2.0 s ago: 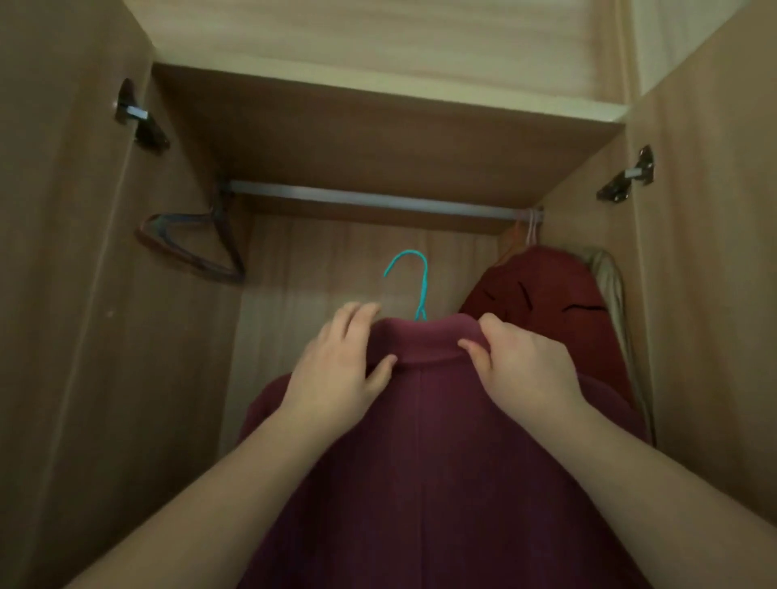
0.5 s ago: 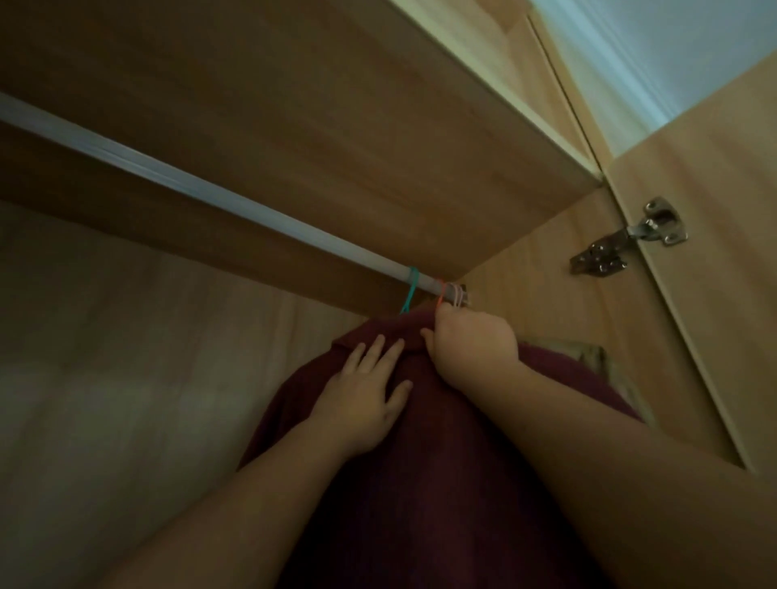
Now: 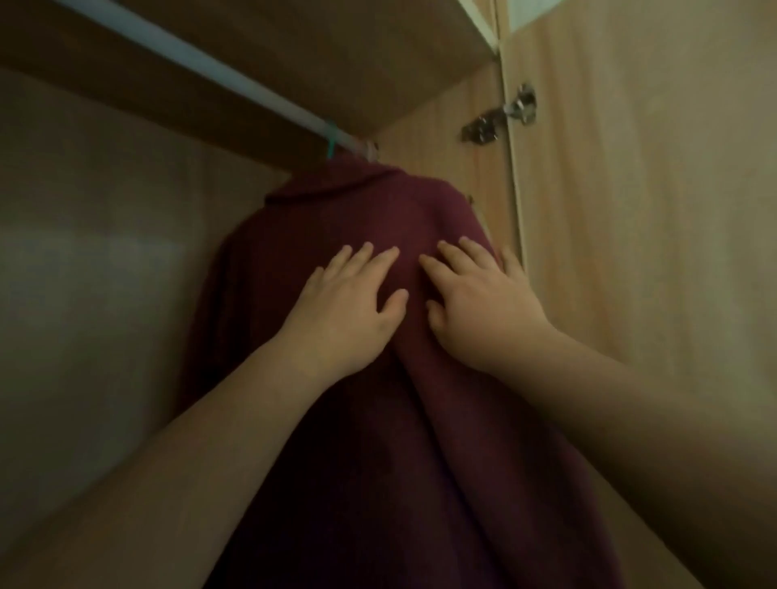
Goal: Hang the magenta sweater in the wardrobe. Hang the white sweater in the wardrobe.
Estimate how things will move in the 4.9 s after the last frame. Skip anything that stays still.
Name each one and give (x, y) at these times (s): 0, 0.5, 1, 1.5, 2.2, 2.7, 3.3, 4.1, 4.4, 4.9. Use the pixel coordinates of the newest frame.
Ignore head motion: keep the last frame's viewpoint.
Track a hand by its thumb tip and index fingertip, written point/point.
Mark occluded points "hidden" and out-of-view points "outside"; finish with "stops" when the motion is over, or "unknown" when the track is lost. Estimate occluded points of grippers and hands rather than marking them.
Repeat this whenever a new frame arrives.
left hand: (403, 288)/(393, 241) outside unknown
right hand: (426, 300)/(424, 249) outside unknown

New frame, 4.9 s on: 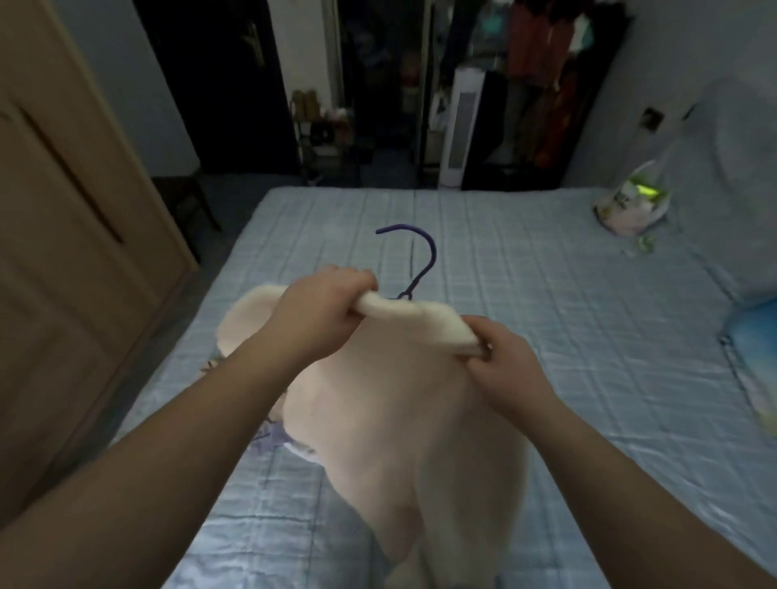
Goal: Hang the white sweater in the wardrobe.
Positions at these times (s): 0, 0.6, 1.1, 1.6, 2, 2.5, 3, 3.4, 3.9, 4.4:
cream-white sweater on purple hanger: (407, 431) outside hidden hidden hidden hidden hidden hidden hidden hidden
left hand: (360, 307)/(368, 299) (359, 516)/(384, 491) unknown
right hand: (470, 357)/(448, 325) (588, 500)/(582, 444) unknown

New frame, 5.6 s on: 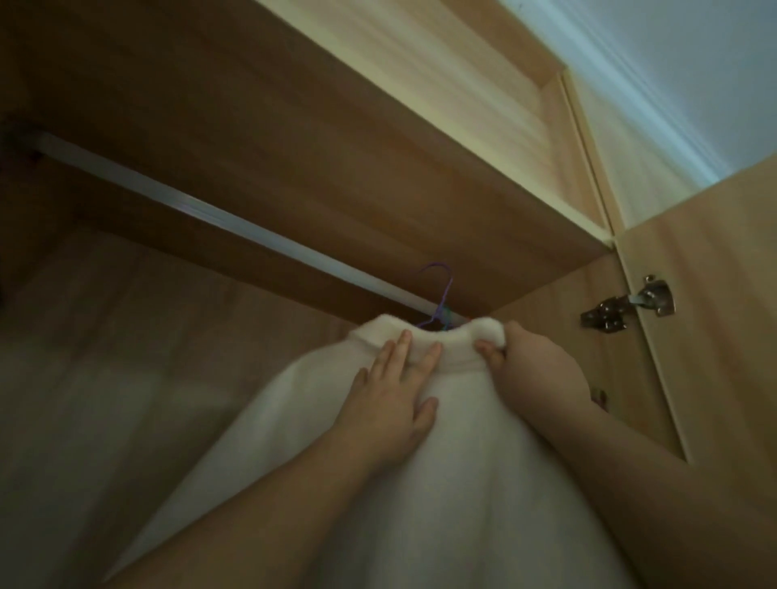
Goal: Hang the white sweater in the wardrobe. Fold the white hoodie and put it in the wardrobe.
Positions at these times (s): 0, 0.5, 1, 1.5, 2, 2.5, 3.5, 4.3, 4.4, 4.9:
cream-white sweater on purple hanger: (437, 486) (435, 461) (411, 508) outside hidden hidden hidden hidden hidden hidden
left hand: (434, 395)/(437, 340) (420, 391)/(418, 345) (413, 409)/(414, 364) outside unknown
right hand: (480, 340)/(500, 344) (449, 340)/(467, 339) (448, 389)/(463, 342) outside unknown

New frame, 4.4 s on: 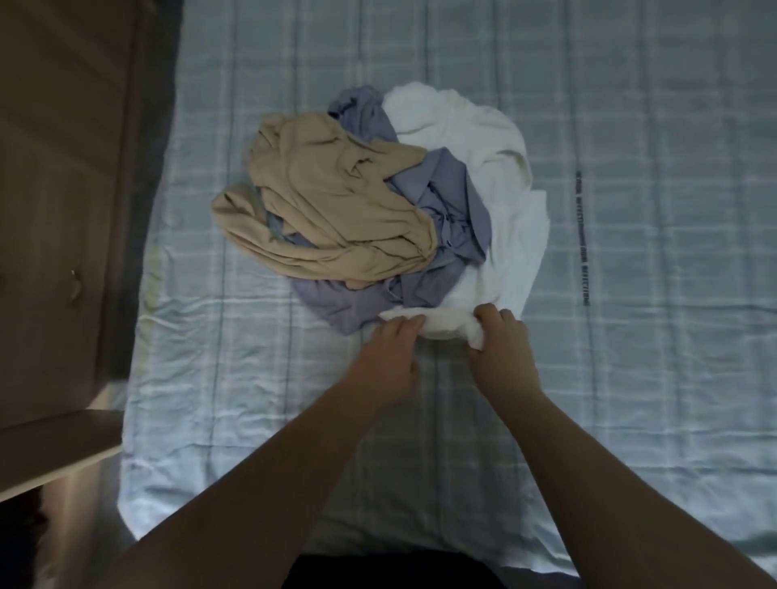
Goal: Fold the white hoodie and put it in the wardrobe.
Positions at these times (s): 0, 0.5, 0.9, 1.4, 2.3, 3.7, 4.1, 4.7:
white sweatshirt with mandala print: (504, 219) (457, 306) (488, 447) (772, 520) outside (725, 515) outside outside
left hand: (411, 364)/(414, 317) (450, 392)/(429, 311) unknown
right hand: (473, 343)/(474, 324) (516, 444)/(510, 380) unknown

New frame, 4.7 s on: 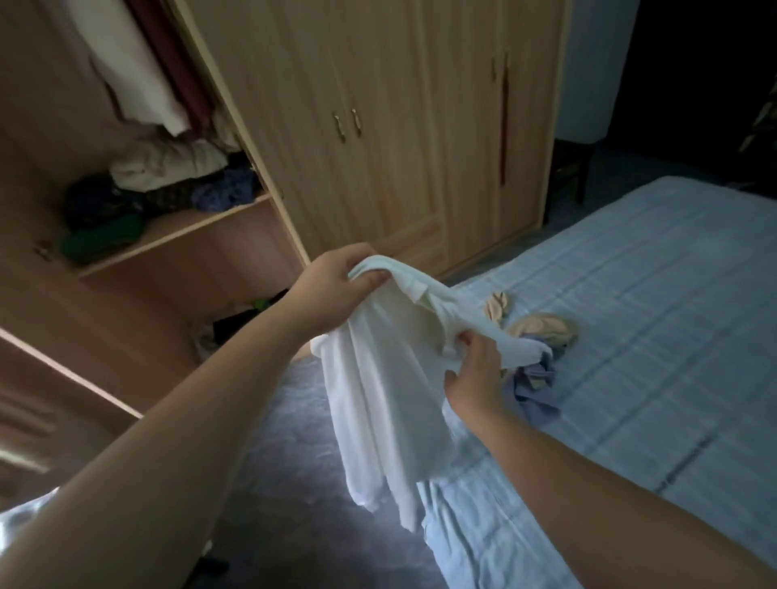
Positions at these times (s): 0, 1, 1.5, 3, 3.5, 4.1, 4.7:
white sweatshirt with mandala print: (395, 389) (361, 490) outside outside outside outside outside
left hand: (383, 269)/(381, 278) (315, 249)/(340, 247) (508, 258)/(506, 299) outside (774, 487)/(768, 479) (729, 577)/(741, 556) outside
right hand: (450, 375)/(458, 344) outside/(775, 378) unknown

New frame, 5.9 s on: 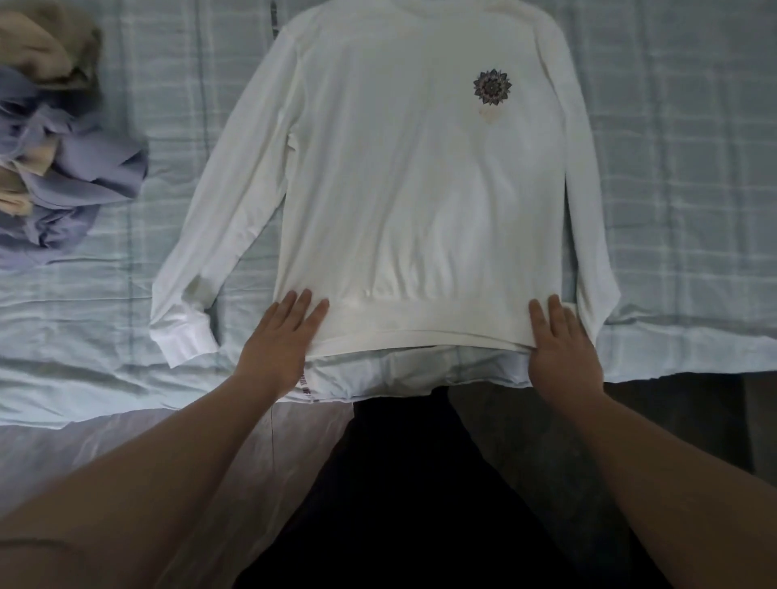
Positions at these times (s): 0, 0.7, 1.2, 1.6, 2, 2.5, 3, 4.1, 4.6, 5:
white sweatshirt with mandala print: (425, 176) (425, 176) (457, 164) (518, 152) (540, 159) (565, 163) (585, 157) (535, 146) (412, 196) (406, 200)
left hand: (289, 348)/(321, 295) (459, 290)/(471, 260) (623, 289)/(606, 293) (753, 241)/(737, 241) (771, 251)/(764, 249) outside (753, 252)/(753, 227) (720, 200)/(720, 200) (513, 110)/(515, 108) (352, 63)/(356, 63)
right hand: (547, 353)/(539, 305) (630, 309)/(638, 281) (642, 293)/(644, 288) outside outside outside outside outside/(761, 199) (580, 150)/(586, 124) (445, 103)/(458, 75)

